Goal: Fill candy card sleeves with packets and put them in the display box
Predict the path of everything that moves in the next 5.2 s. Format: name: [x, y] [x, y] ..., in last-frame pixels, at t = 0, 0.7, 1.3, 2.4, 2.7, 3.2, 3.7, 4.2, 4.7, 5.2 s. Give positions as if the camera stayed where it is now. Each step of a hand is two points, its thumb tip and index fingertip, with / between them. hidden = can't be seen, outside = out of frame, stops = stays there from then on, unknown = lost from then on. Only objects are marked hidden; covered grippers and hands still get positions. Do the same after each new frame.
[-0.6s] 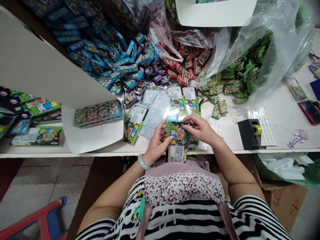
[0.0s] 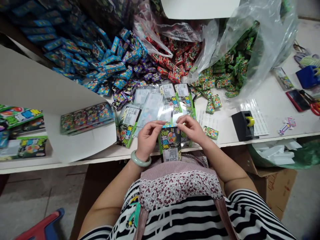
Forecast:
green and black candy card sleeve: [170, 143] [169, 143] [171, 142] [170, 138] [171, 140] [171, 142] [168, 143] [169, 142] [71, 110] [80, 117]
left hand: [161, 127]/[161, 127] [163, 126]/[162, 128] [163, 129]/[163, 127] [161, 127]/[159, 124] [163, 126]/[161, 125] [166, 125]/[165, 127] [167, 126]/[165, 126] [170, 135]/[166, 126] [66, 125]/[58, 113] [132, 125]/[122, 110]
right hand: [177, 126]/[179, 125] [171, 126]/[175, 126] [183, 125]/[179, 122] [210, 114]/[209, 114] [215, 115]/[216, 115] [169, 124]/[171, 124] [165, 123]/[169, 122] [167, 126]/[168, 123] [169, 117]/[171, 115] [165, 111]/[163, 108]

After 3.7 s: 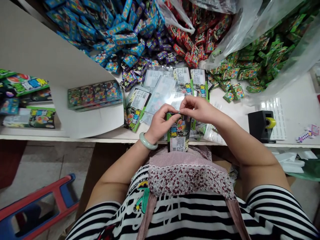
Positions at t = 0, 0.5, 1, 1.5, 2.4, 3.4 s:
green and black candy card sleeve: [178, 133] [179, 133] [77, 82] [87, 92] stops
green and black candy card sleeve: [179, 102] [179, 102] [179, 102] [179, 102] [175, 106] [176, 116]
left hand: [179, 115]/[176, 115] [182, 125]/[178, 115] [72, 98]/[63, 84] [140, 109]/[132, 91] [177, 127]/[174, 110] [169, 105]/[166, 102]
right hand: [178, 111]/[182, 111] [178, 116]/[180, 112] [183, 105]/[184, 103] [177, 99]/[175, 95] [178, 78]/[176, 71] [195, 91]/[190, 89]

